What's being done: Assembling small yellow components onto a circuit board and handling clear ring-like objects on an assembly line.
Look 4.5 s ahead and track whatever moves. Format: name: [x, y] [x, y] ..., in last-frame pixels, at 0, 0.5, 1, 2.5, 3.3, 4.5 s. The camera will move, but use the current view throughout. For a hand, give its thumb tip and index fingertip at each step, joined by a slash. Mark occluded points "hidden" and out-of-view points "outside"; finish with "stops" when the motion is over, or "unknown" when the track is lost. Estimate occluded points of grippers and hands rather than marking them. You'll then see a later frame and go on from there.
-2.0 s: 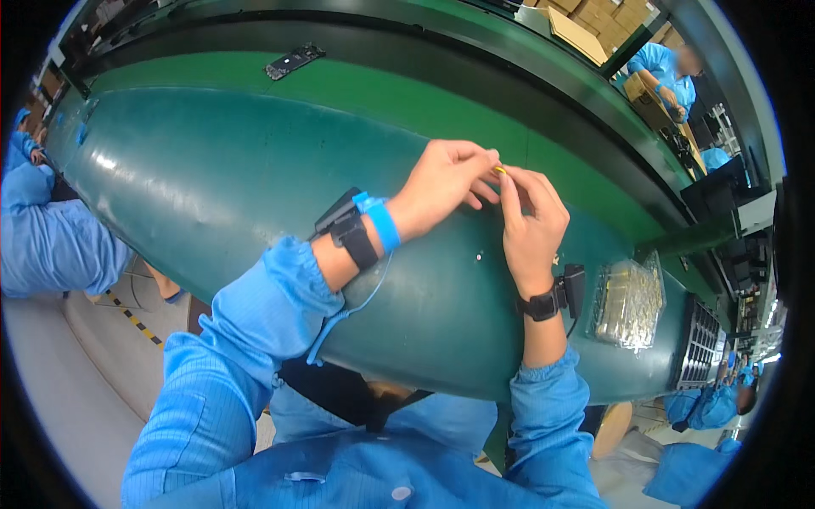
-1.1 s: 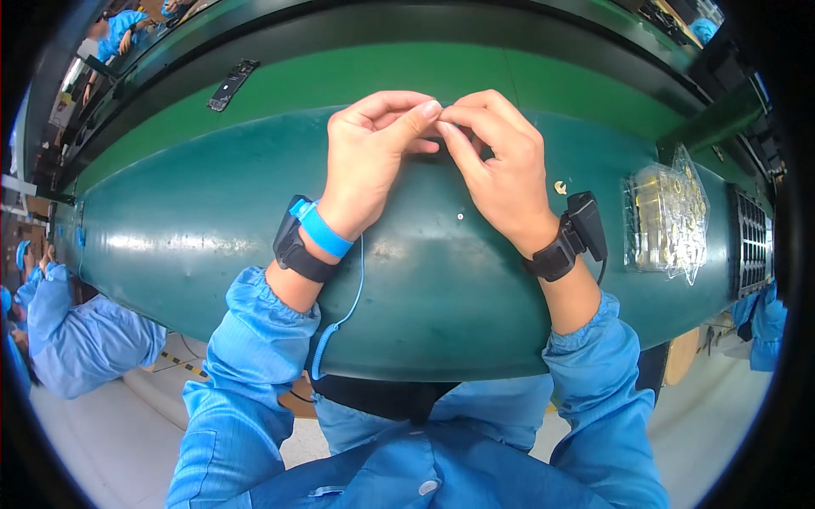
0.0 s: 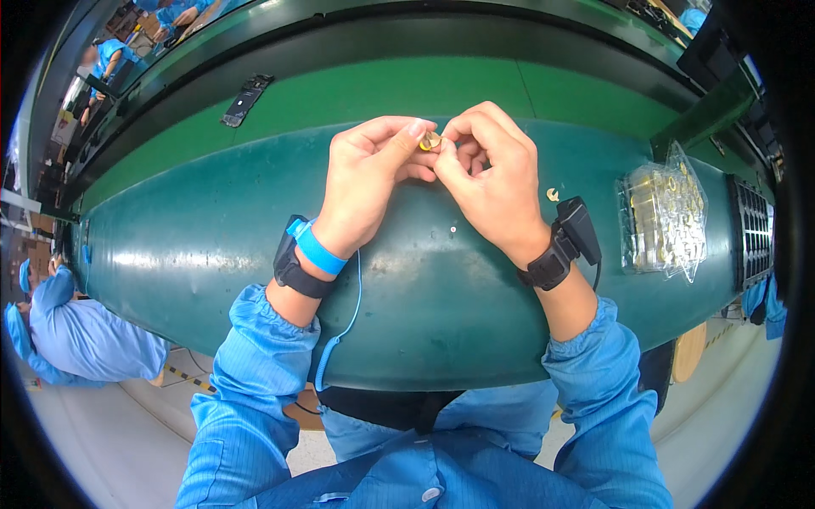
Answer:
yellow-rimmed coin cell battery: [429, 143] [431, 159] [376, 112] [439, 127] [439, 135] [428, 133]
black circuit board: [247, 99] [247, 99] [247, 99] [247, 99] [247, 99] [398, 108]
small tan adhesive backing paper: [430, 141] [439, 148] [410, 273] stops
left hand: [418, 126]/[433, 127] [429, 138]/[446, 147] [362, 93]/[388, 102] [415, 125]/[423, 123] [301, 90]/[304, 80] [381, 150]/[367, 101]
right hand: [445, 151]/[450, 145] [450, 148]/[459, 144] [429, 223]/[442, 227] [447, 135]/[447, 132] [440, 139]/[444, 143] [432, 136]/[423, 133]

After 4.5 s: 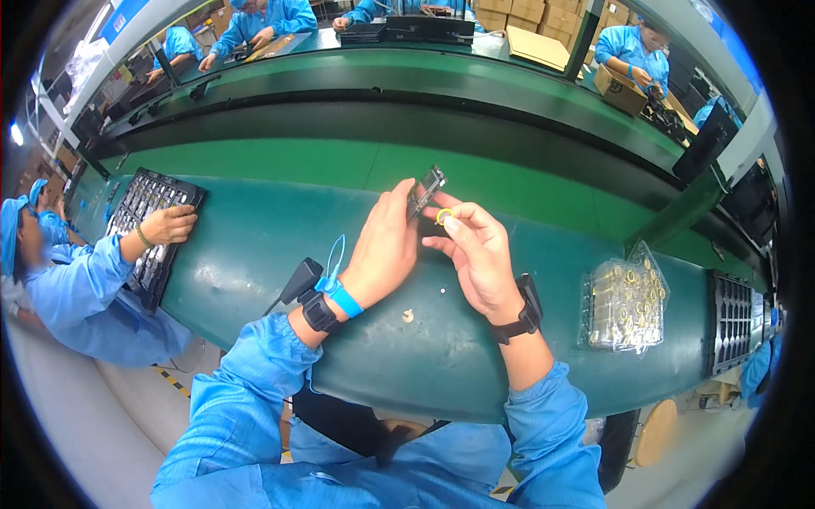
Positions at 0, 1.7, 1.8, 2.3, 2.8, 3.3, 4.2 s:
yellow-rimmed coin cell battery: [444, 218] [448, 208] [455, 206] [434, 238] [440, 251] [439, 261] [436, 260]
black circuit board: [427, 191] [389, 202] [392, 205] [379, 279] [382, 272] [381, 277] [376, 278]
left hand: [408, 221]/[407, 182] [403, 208]/[411, 193] [408, 212]/[416, 195] [413, 245]/[430, 231] [422, 255]/[430, 244] [432, 256]/[437, 244] [431, 257]/[432, 252]
right hand: [447, 220]/[441, 217] [456, 218]/[451, 209] [462, 215]/[456, 206] [442, 239]/[435, 239] [445, 251]/[449, 254] [447, 262]/[454, 263] [449, 262]/[456, 260]

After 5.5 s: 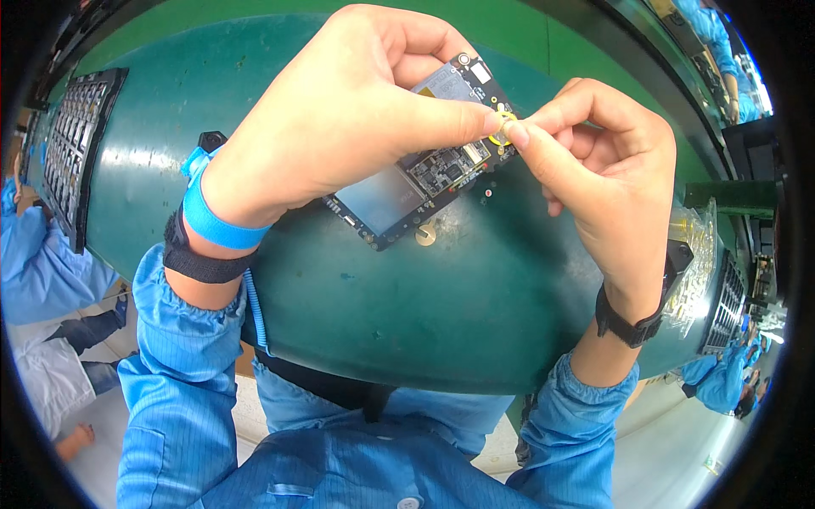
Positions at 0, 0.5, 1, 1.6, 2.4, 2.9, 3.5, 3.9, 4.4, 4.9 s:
yellow-rimmed coin cell battery: [503, 129] [505, 129] [503, 130] [501, 131] [512, 123] [578, 89] [582, 35] [608, 51] [662, 96] [662, 96]
black circuit board: [423, 155] [422, 144] [415, 143] [416, 146] [420, 131] hidden [552, 7] [634, 45] stops
left hand: [493, 129]/[484, 97] [485, 138]/[481, 100] [487, 140]/[489, 96] [491, 141]/[493, 96] [487, 142]/[487, 93] [487, 140]/[506, 87] [416, 44]/[422, 44] [413, 58]/[412, 59] [428, 95]/[427, 91] [461, 105]/[461, 106]
right hand: [517, 130]/[531, 136] [514, 123]/[532, 116] [515, 134]/[521, 117] [515, 135]/[509, 104] [516, 128]/[500, 101] [505, 135]/[495, 117] [562, 40]/[564, 51] [535, 56]/[540, 63] [437, 118]/[446, 113] [466, 135]/[481, 139]

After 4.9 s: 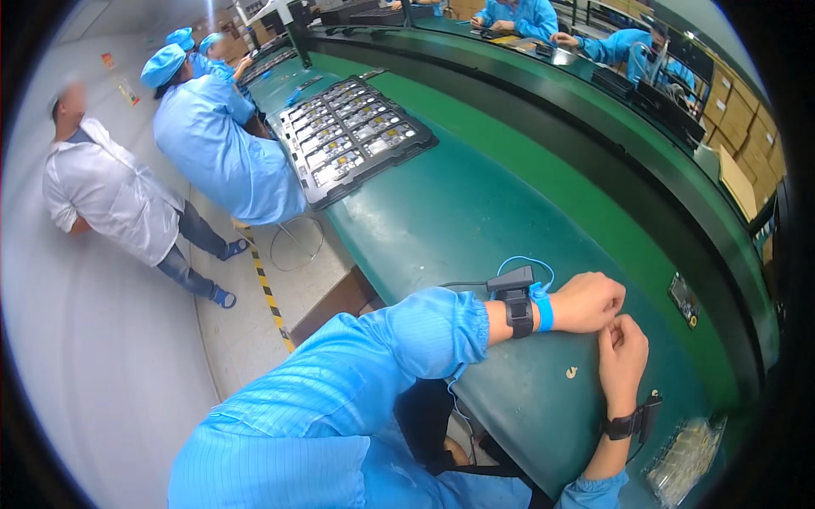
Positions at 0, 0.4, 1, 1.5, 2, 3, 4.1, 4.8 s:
right hand: [604, 327]/[610, 332] [606, 317]/[611, 329] [610, 319]/[615, 333] [614, 313]/[618, 326] [606, 322]/[610, 331] [602, 320]/[607, 327] unknown

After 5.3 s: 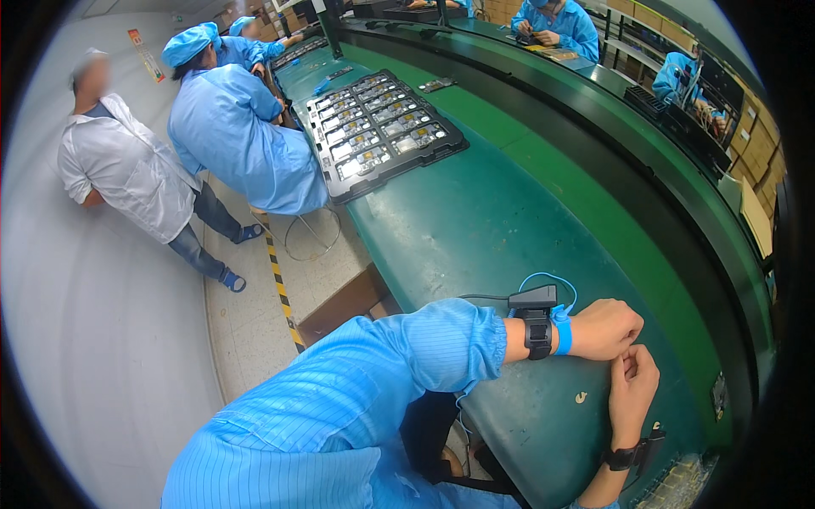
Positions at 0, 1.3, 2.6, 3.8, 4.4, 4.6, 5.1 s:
left hand: [625, 341]/[621, 340] [624, 341]/[620, 341] [625, 341]/[621, 341] [624, 354]/[622, 347] [608, 321]/[607, 323] [606, 316]/[605, 319] [611, 313]/[607, 314]
right hand: [619, 355]/[623, 363] [619, 355]/[623, 364] [619, 355]/[624, 364] [618, 363]/[621, 361] [602, 343]/[605, 345] stops

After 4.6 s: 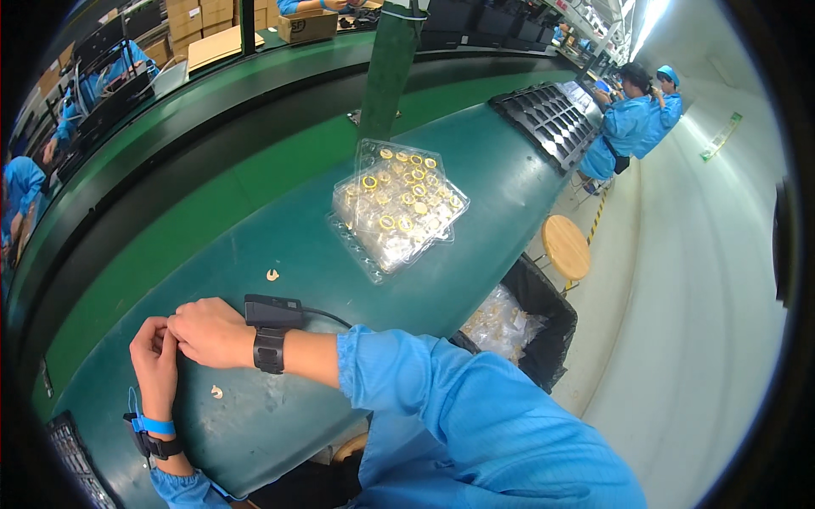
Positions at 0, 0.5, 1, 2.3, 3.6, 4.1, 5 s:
left hand: [169, 329]/[172, 328] [166, 323]/[169, 323] [170, 329]/[173, 326] [189, 317]/[189, 317] [172, 307]/[173, 313] [172, 315]/[173, 315] [183, 314]/[185, 310]
right hand: [184, 340]/[189, 336] [185, 338]/[189, 335] [185, 339]/[187, 335] [201, 332]/[206, 324] [451, 465]/[467, 459] [550, 408]/[553, 405] [191, 228]/[195, 219]

